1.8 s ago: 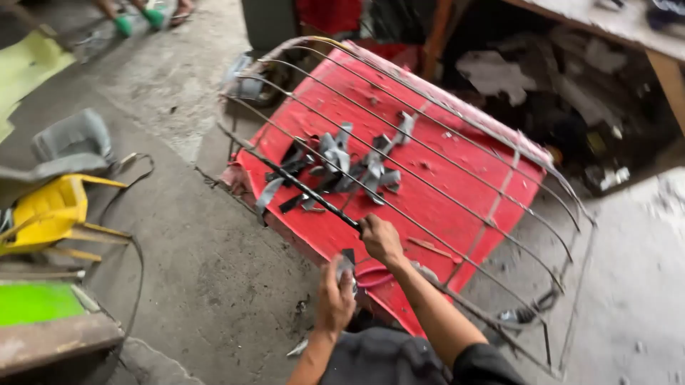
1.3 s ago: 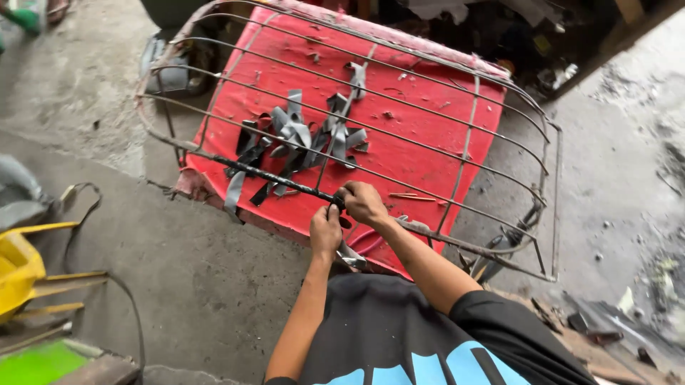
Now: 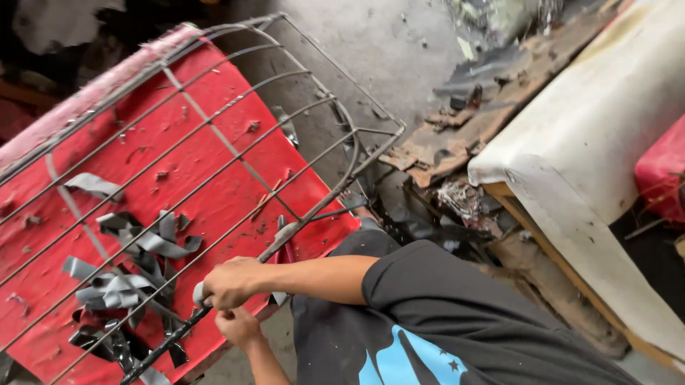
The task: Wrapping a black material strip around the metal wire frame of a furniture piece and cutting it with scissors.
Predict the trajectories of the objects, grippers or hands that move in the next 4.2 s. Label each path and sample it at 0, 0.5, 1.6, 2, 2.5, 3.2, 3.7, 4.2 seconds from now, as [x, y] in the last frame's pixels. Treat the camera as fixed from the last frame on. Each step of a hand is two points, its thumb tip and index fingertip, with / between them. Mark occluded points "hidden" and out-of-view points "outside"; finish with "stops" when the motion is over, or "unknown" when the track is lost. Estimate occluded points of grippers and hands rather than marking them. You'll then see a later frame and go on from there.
metal wire seat frame: [134, 203] [127, 179] [120, 244] [163, 238] [128, 249] [106, 267] [98, 294] [115, 261]
black and grey material strip: [201, 293] [199, 299] [193, 298] [231, 296] [193, 294] [207, 282] [230, 301] [259, 263]
left hand: [231, 302]/[234, 310] [157, 351]/[135, 360] [183, 309]/[174, 310] [179, 305]/[185, 296] [196, 326]/[232, 304] [198, 269]/[208, 263] [214, 308]/[234, 290] [215, 255]/[238, 251]
right hand: [215, 298]/[220, 301] [221, 292]/[215, 297] [208, 299]/[202, 299] [205, 297]/[195, 296] [212, 282]/[204, 288] [203, 284]/[202, 293] [284, 296]/[286, 295] [228, 265]/[207, 276]

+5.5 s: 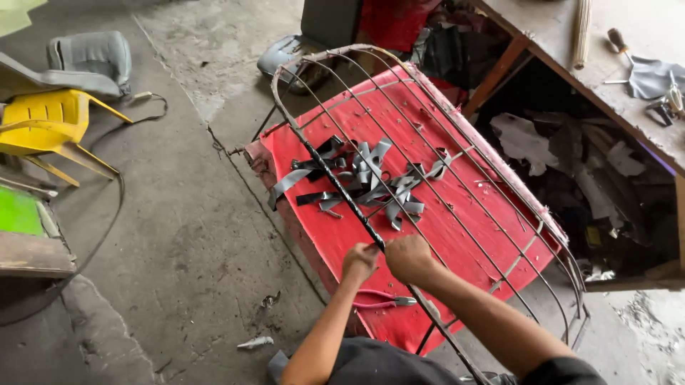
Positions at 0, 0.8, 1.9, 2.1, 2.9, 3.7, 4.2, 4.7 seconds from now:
metal wire seat frame: [423, 187] [432, 185] [438, 194] [440, 190] [431, 190] [420, 191] [425, 186] [422, 183]
black and grey material strip: [379, 247] [397, 250] [386, 273] [396, 263] [399, 256] [384, 275] [391, 260] [403, 250]
left hand: [379, 248]/[376, 255] [404, 249]/[401, 254] [378, 277]/[370, 304] [400, 263]/[396, 266] [410, 270]/[398, 286] [392, 274]/[391, 291] [389, 263]/[386, 255] [405, 250]/[399, 248]
right hand: [396, 255]/[396, 257] [397, 252]/[385, 265] [400, 266]/[397, 263] [400, 255]/[401, 280] [404, 283]/[404, 285] [404, 283]/[394, 266] [398, 255]/[394, 278] [391, 268]/[394, 274]

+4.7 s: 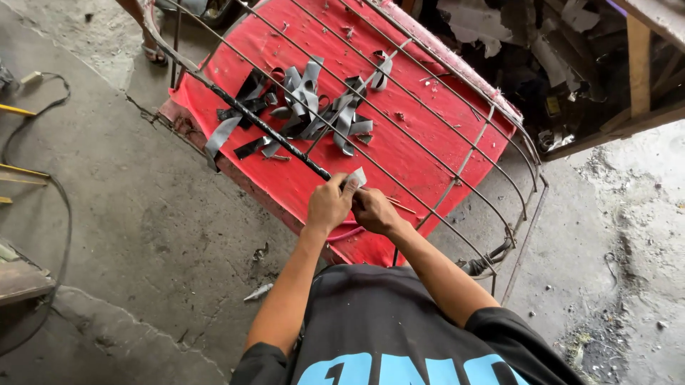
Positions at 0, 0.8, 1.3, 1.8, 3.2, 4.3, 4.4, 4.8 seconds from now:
black and grey material strip: [355, 180] [356, 200] stops
black and grey material strip: hidden hidden hidden hidden hidden [346, 119] [345, 122] [352, 177]
left hand: [354, 180]/[350, 178] [357, 196]/[355, 207] [337, 174]/[347, 200] [352, 205]/[353, 222] [356, 209]/[360, 221] [353, 140]/[352, 124] [353, 142]/[351, 131] [351, 195]/[346, 192]
right hand: [349, 200]/[353, 204] [355, 182]/[355, 213] [358, 210]/[359, 212] [364, 215]/[354, 200] [370, 216]/[359, 209] [364, 209]/[365, 214] stops

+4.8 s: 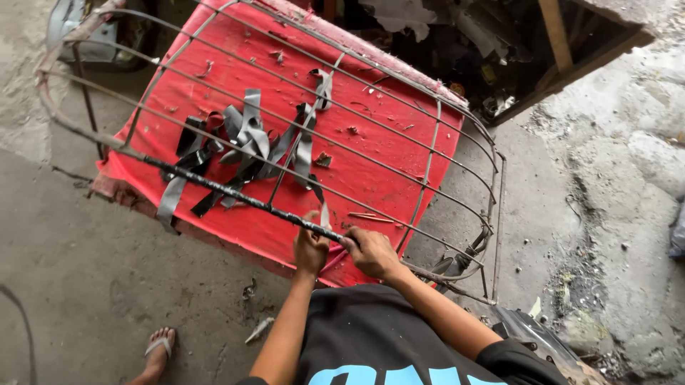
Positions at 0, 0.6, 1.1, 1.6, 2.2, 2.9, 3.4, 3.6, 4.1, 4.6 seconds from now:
metal wire seat frame: [300, 128] [306, 136] [304, 130] [307, 134] [310, 139] [306, 131] [300, 140] stops
black and grey material strip: [330, 234] [335, 235] [328, 235] [321, 229] [312, 227] [322, 230] [330, 235] [331, 237] [328, 228] [336, 233]
black and grey material strip: [322, 209] [336, 263] [337, 255] [347, 224] [348, 230] [349, 234] [358, 245] [353, 266] [349, 235] [356, 253]
left hand: [327, 227]/[321, 225] [338, 267]/[340, 267] [331, 261]/[327, 270] [343, 214]/[338, 216] [350, 233]/[351, 240] [349, 225]/[355, 234] [324, 245]/[343, 256] [348, 258]/[367, 267] [353, 226]/[354, 231] [356, 258]/[368, 263]
right hand: [344, 241]/[344, 241] [352, 236]/[345, 240] [344, 241]/[342, 244] [348, 242]/[346, 244] [357, 247]/[343, 242] [357, 234]/[344, 227] [369, 276]/[373, 272] [375, 329]/[377, 327] [362, 235]/[356, 228] [380, 302]/[382, 299]

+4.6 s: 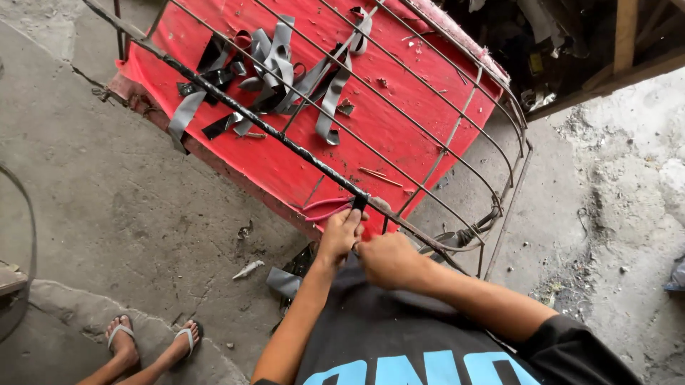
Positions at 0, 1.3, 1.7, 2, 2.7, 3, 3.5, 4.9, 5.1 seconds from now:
metal wire seat frame: [326, 75] [335, 69] [334, 73] [336, 70] [354, 78] [343, 72] [345, 70] [358, 89] [348, 93]
black and grey material strip: [359, 206] [362, 216] [360, 195] [374, 189] [376, 210] [371, 215] [374, 204] stops
left hand: [357, 212]/[368, 219] [359, 224]/[366, 235] [361, 184]/[354, 190] [354, 188]/[356, 197] [378, 218]/[386, 229] [370, 231]/[377, 244] [376, 200]/[373, 194] [381, 202]/[361, 205] [379, 199]/[369, 209]
right hand: [371, 258]/[374, 256] [392, 223]/[384, 211] [380, 204]/[370, 184] [383, 196]/[382, 198] [380, 210]/[373, 206] [381, 209]/[376, 212] [380, 208]/[373, 205] [390, 218]/[374, 201] [387, 220]/[372, 194]

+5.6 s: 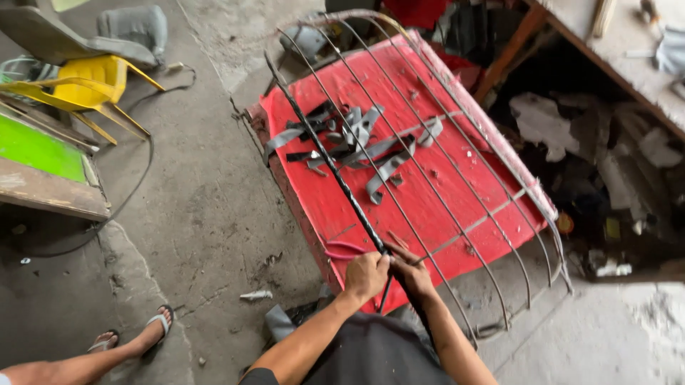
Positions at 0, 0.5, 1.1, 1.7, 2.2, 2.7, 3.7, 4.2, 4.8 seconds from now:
metal wire seat frame: [396, 155] [399, 143] [392, 144] [389, 140] [401, 141] [407, 140] [404, 140] [397, 138] [394, 141]
black and grey material strip: [377, 150] [377, 150] [377, 150] [366, 157] [386, 180] [389, 180] [389, 201] [381, 204] [384, 200]
left hand: [388, 257]/[383, 268] [384, 259]/[370, 266] [373, 248]/[359, 250] [362, 172]/[357, 173] [345, 220]/[351, 214] [349, 227]/[352, 228] [384, 260]/[379, 276] [376, 262]/[372, 272] [370, 259]/[367, 245]
right hand: [386, 260]/[383, 242] [378, 256]/[375, 261] [387, 266]/[385, 265] stops

